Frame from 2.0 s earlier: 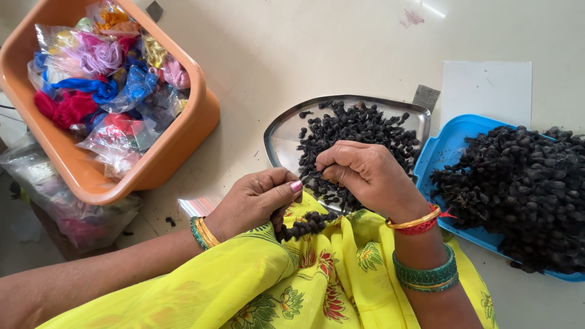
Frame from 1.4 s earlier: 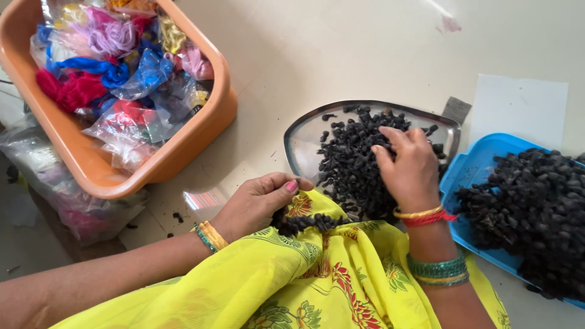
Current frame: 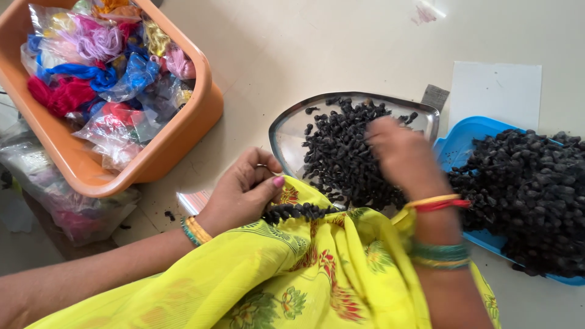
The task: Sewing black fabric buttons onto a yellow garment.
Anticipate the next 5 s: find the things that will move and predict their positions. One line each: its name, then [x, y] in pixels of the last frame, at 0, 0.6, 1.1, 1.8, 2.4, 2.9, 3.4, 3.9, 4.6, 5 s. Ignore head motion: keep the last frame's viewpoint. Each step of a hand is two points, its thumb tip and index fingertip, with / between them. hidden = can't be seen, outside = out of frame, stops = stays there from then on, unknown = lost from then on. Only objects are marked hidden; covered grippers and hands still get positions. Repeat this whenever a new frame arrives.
strand of black fabric buttons: [294, 212] [292, 220] [272, 214] [293, 211] [302, 218] [294, 215] [302, 212] [296, 212] [300, 210] [304, 210]
left hand: [282, 180]/[277, 173] [244, 146]/[268, 157] [253, 150]/[269, 149] [277, 163]/[300, 184] [297, 181]/[301, 186] [275, 172]/[293, 180] [297, 190]/[293, 160] [288, 185]/[287, 164] [290, 180]/[288, 179] [292, 175]/[297, 164]
right hand: [379, 134]/[377, 130] [311, 163]/[303, 154] [272, 214]/[268, 194] [304, 177]/[292, 171] [315, 156]/[315, 175] [388, 125]/[394, 128] [312, 182]/[290, 162] [306, 188]/[303, 180] [391, 137]/[395, 131] [334, 162]/[320, 151]

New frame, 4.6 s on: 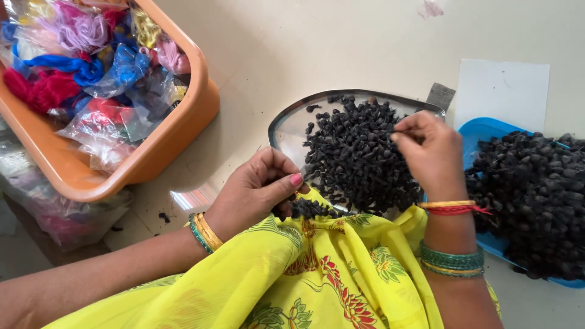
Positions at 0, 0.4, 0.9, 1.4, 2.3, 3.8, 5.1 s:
left hand: [294, 177]/[292, 177] [296, 173]/[301, 161] [299, 179]/[289, 160] [308, 185]/[300, 184] [291, 187]/[302, 178] [293, 173]/[292, 179] [289, 187]/[279, 187]
right hand: [396, 134]/[401, 129] [340, 159]/[326, 148] [311, 187]/[315, 182] [330, 164]/[329, 161] [410, 113]/[402, 108] [378, 131]/[379, 126] [485, 105]/[469, 121]

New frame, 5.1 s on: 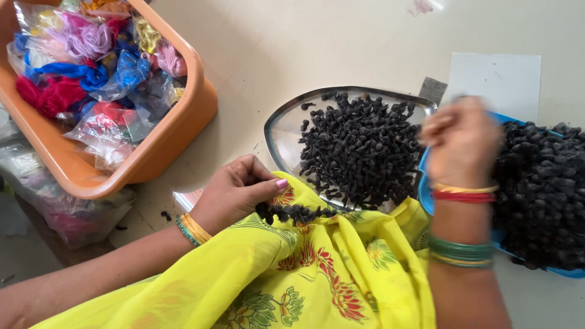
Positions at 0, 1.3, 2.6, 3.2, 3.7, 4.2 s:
left hand: [281, 186]/[272, 187] [291, 178]/[295, 184] [283, 182]/[281, 176] [282, 182]/[279, 181] [280, 184]/[293, 177] [284, 186]/[281, 166]
right hand: [471, 99]/[456, 115] [302, 174]/[299, 169] [293, 194]/[295, 176] [410, 113]/[411, 111] [335, 141]/[341, 138] [295, 191]/[284, 180]

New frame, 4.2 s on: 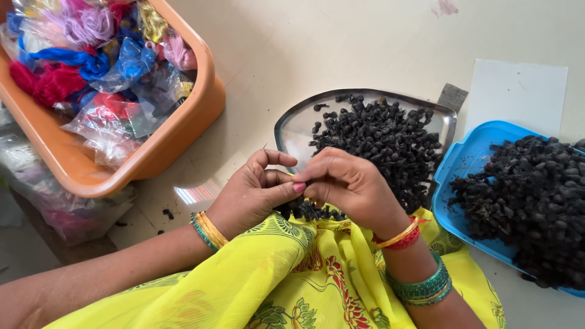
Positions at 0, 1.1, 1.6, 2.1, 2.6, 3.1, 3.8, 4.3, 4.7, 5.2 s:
strand of black fabric buttons: [306, 210] [307, 203] [301, 206] [314, 207] [310, 195] [306, 198] [301, 201] [306, 196] [291, 199] [291, 203]
left hand: [296, 186]/[293, 166] [293, 184]/[294, 166] [297, 185]/[289, 166] [307, 187]/[309, 187] [292, 175]/[307, 173] [294, 177]/[290, 172] [299, 180]/[297, 180] [296, 174]/[294, 175] [290, 170]/[291, 175] [291, 174]/[288, 174]
right hand: [307, 192]/[297, 180] [352, 144]/[352, 135] [307, 187]/[303, 182] [338, 177]/[335, 175] [372, 137]/[374, 134] [299, 196]/[298, 176] [316, 185]/[316, 186] [373, 143]/[373, 133] [321, 173]/[315, 148] [403, 119]/[399, 117]

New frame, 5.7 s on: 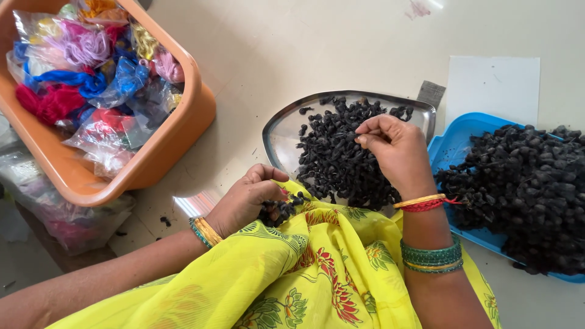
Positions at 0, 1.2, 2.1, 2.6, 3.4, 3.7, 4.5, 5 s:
left hand: [281, 192]/[284, 180] [259, 147]/[269, 151] [293, 191]/[292, 186] [291, 181]/[290, 179] [290, 193]/[293, 181] [289, 195]/[288, 196] [281, 190]/[286, 192] [281, 180]/[284, 188]
right hand: [363, 139]/[361, 134] [273, 207]/[272, 195] [302, 190]/[296, 183] [317, 171]/[315, 168] [306, 183]/[299, 177] [306, 186]/[303, 183] [391, 125]/[387, 115] [313, 172]/[310, 170]

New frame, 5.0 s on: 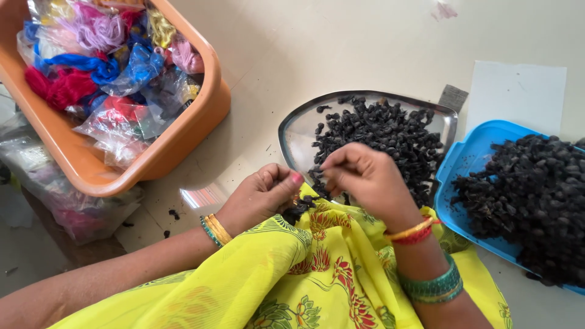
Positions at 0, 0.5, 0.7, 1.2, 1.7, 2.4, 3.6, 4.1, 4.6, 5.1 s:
strand of black fabric buttons: [297, 209] [293, 197] [299, 206] [301, 213] [299, 211] hidden [298, 204] [303, 199] [299, 205] [297, 205]
left hand: [298, 177]/[299, 185] [276, 145]/[296, 150] [288, 158]/[295, 154] [302, 171]/[317, 170] [302, 190]/[304, 183] [315, 204]/[309, 200] [298, 186]/[292, 162] [288, 182]/[284, 166] [295, 186]/[287, 164] [285, 192]/[280, 175]
right hand: [331, 171]/[328, 168] [296, 205]/[300, 182] [302, 199]/[306, 182] [295, 197]/[296, 174] [321, 189]/[314, 189] [340, 203]/[335, 196] [313, 193]/[295, 179] [364, 149]/[363, 138] [307, 191]/[308, 184] [428, 135]/[424, 129]

